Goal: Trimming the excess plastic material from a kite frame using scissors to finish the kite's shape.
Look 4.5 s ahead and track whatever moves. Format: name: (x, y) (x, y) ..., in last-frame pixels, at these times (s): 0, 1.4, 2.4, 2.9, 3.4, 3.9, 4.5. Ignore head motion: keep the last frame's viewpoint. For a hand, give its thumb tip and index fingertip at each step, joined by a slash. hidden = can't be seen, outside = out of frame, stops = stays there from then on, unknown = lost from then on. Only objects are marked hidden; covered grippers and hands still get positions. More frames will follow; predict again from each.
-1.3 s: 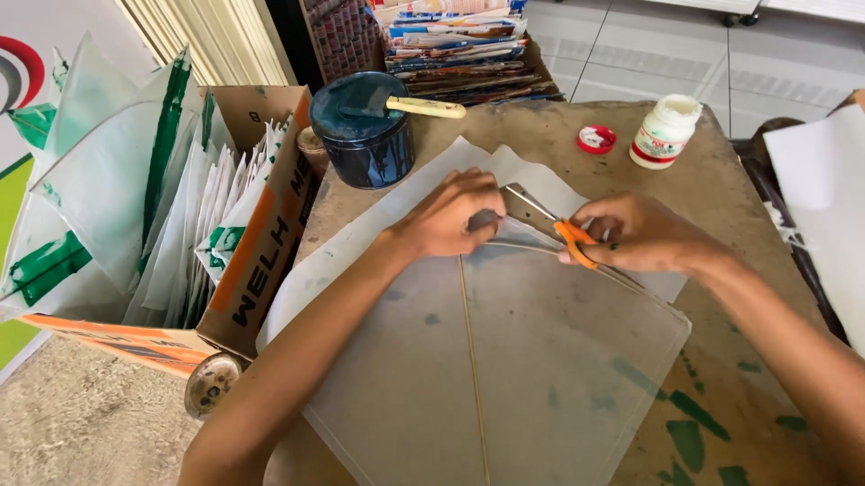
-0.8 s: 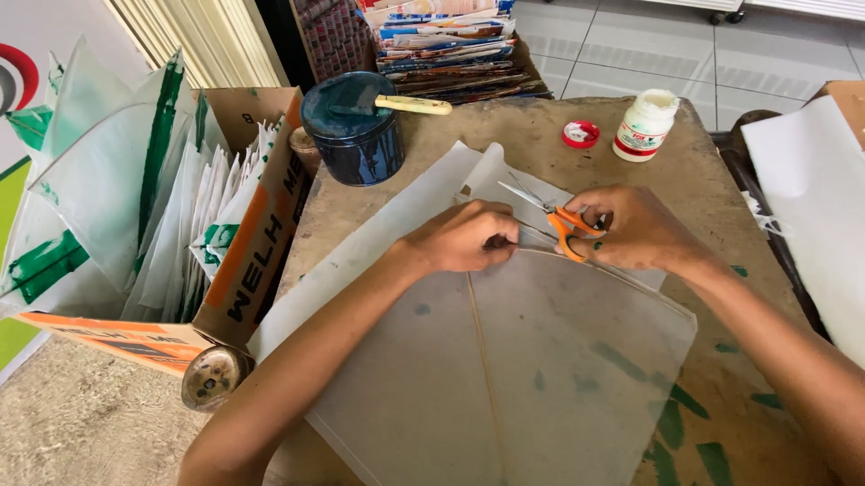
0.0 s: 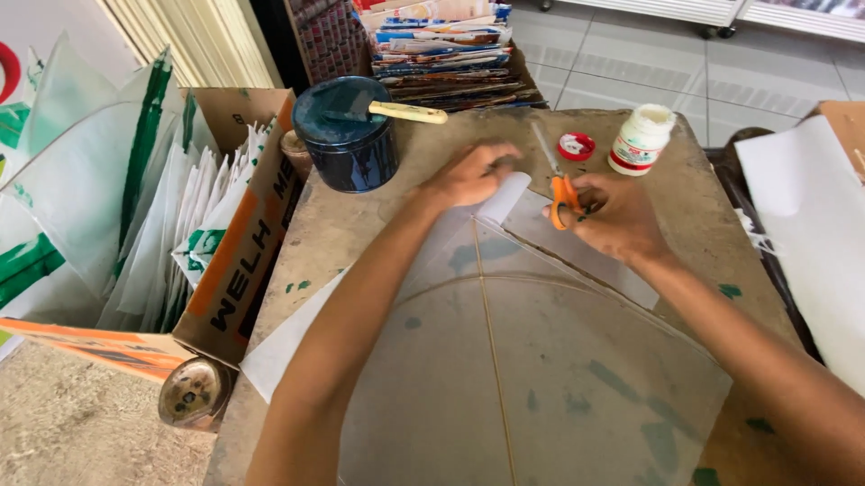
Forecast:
orange-handled scissors: (558, 184) (583, 125) (532, 234) (508, 224) (502, 223) (498, 218) (493, 219)
white plastic offcut strip: (568, 243) (593, 220) (561, 194) (549, 181) (560, 181) (555, 176) (553, 174)
left hand: (510, 168)/(520, 156) (496, 156)/(505, 165) (528, 175)/(520, 165) (531, 170)/(512, 179) (497, 171)/(498, 174) (512, 158)/(513, 164) (512, 152)/(510, 161)
right hand: (552, 214)/(559, 187) (575, 151)/(575, 129) (537, 257)/(564, 264) (508, 244)/(546, 246) (502, 242)/(537, 250) (500, 240)/(507, 243) (497, 247)/(507, 238)

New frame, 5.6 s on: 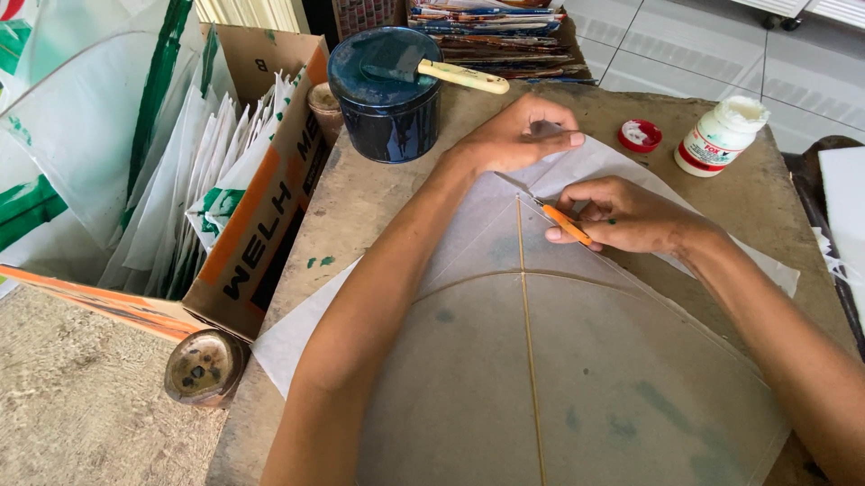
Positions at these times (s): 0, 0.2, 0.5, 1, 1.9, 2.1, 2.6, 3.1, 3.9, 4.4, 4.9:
right hand: (557, 241)/(560, 233) (558, 241)/(560, 233) (559, 240)/(560, 231) (552, 241)/(554, 237) (549, 233)/(555, 234) (546, 235)/(552, 233) (548, 240)/(552, 235) (540, 230)/(547, 229) stops

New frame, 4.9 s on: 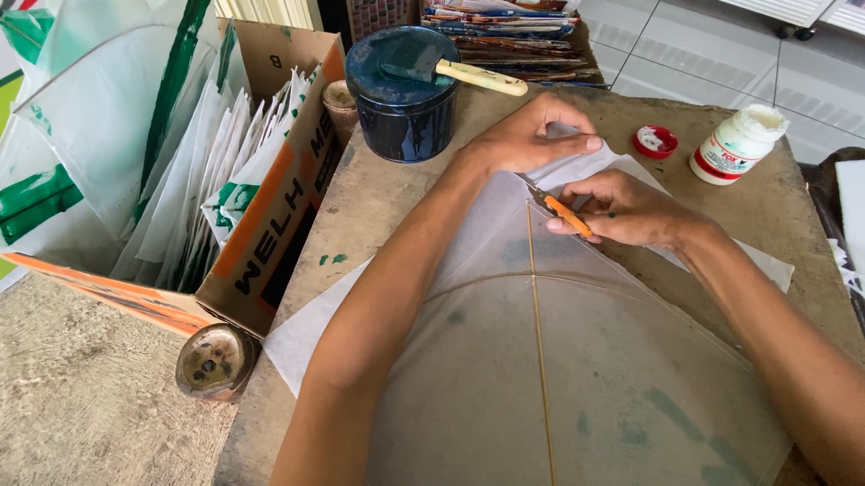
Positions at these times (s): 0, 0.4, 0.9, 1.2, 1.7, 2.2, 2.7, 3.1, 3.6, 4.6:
orange-handled scissors: (550, 201) (550, 201) (546, 195) (543, 194) (544, 191) (532, 186) (571, 202) (654, 233) (707, 198) (818, 184)
white plastic offcut strip: (634, 166) (633, 165) (629, 161) (625, 161) (630, 161) (621, 159) (611, 152) (663, 222) (675, 261) outside
left hand: (602, 147)/(600, 153) (602, 147)/(598, 155) (603, 146)/(600, 153) (602, 145)/(600, 154) (601, 144)/(600, 151) (599, 135)/(599, 143) (577, 132)/(584, 127) (597, 173)/(582, 143) (605, 147)/(612, 151) (779, 204)/(807, 202)
right hand: (548, 231)/(556, 231) (547, 232)/(553, 230) (543, 222)/(552, 223) (541, 221)/(553, 221) (540, 215)/(554, 214) (536, 210)/(550, 208) (572, 230)/(580, 229) (652, 275)/(658, 260) (680, 229)/(695, 209) (776, 225)/(777, 196)

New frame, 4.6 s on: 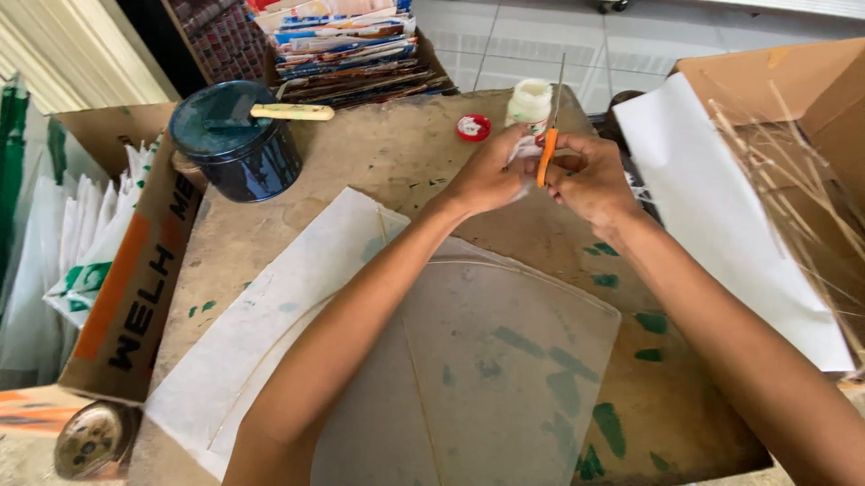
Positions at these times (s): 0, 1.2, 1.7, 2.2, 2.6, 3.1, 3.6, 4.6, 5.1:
orange-handled scissors: (551, 132) (689, 175) (690, 181) (684, 189) (668, 148) (464, 182) (446, 194) (524, 154) (529, 155)
translucent plastic kite with bamboo frame: (409, 354) (409, 354) (409, 354) (409, 354) (409, 354) (450, 372) (446, 365) (380, 330) (369, 303)
white plastic offcut strip: (524, 159) (693, 202) (683, 202) (673, 203) (665, 203) stops
left hand: (533, 154)/(551, 147) (671, 203)/(676, 204) (666, 214)/(650, 218) (663, 228)/(643, 218) (588, 195)/(596, 178) (410, 237)/(403, 232) (395, 271)/(410, 270) (466, 277)/(470, 289) (458, 261)/(464, 264)
right hand: (538, 170)/(532, 149) (688, 209)/(685, 193) (677, 212)/(684, 205) (681, 211)/(694, 212) (668, 187)/(670, 170) (465, 216)/(466, 185) (456, 228)/(445, 205) (521, 188)/(522, 157) (525, 191)/(526, 166)

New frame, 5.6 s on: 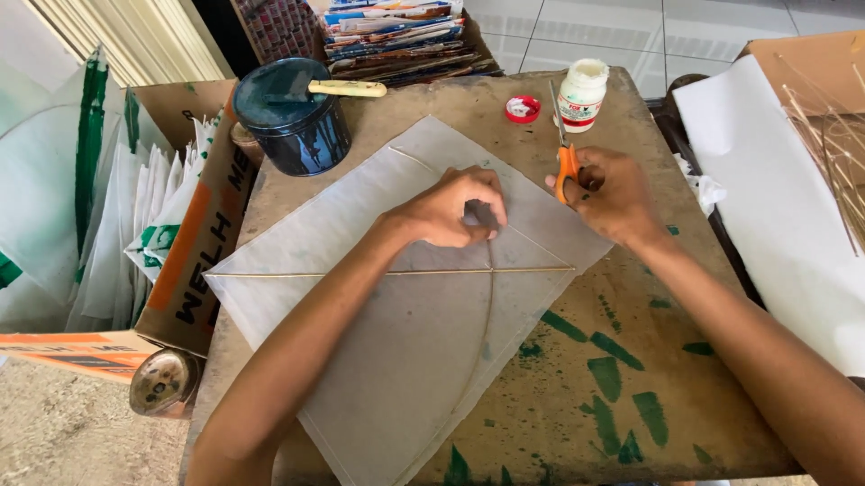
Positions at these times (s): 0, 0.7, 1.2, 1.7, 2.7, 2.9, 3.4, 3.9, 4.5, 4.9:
orange-handled scissors: (564, 149) (569, 154) (565, 161) (558, 167) (554, 169) (554, 171) (564, 167) (569, 152) (577, 151) (588, 147)
left hand: (492, 236)/(502, 230) (512, 174)/(522, 176) (512, 176)/(519, 178) (517, 175)/(520, 177) (519, 176)/(521, 178) (518, 174)/(521, 178) (521, 166)/(519, 172) (512, 153)/(514, 156) (507, 150)/(509, 152) (552, 180)/(554, 169)
right hand: (559, 183)/(561, 163) (563, 189)/(569, 164) (560, 196)/(567, 167) (559, 204)/(556, 175) (553, 202)/(556, 175) (553, 207)/(553, 179) (565, 202)/(566, 171) (565, 184)/(571, 151) (569, 187)/(575, 161) (583, 182)/(582, 164)

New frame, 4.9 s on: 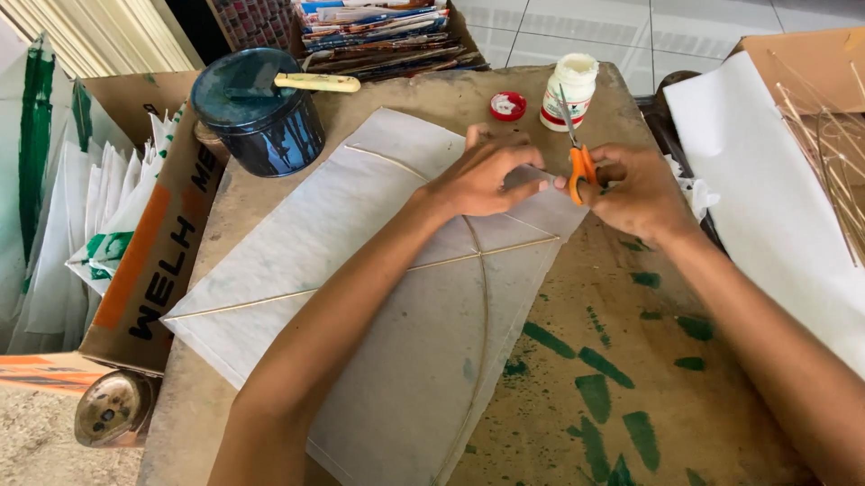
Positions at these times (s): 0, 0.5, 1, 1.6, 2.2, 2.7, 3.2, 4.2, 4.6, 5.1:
orange-handled scissors: (576, 151) (636, 208) (653, 217) (630, 240) (626, 242) (604, 236) stops
left hand: (538, 186)/(539, 174) (569, 193)/(557, 199) (571, 190)/(565, 199) (576, 193)/(578, 195) (586, 190)/(592, 193) stops
right hand: (570, 189)/(569, 170) (641, 232)/(652, 250) (674, 246)/(675, 257) (647, 271)/(654, 277) (639, 270)/(634, 279) (612, 261)/(611, 271) (612, 265)/(601, 269) (616, 263)/(599, 267) stops

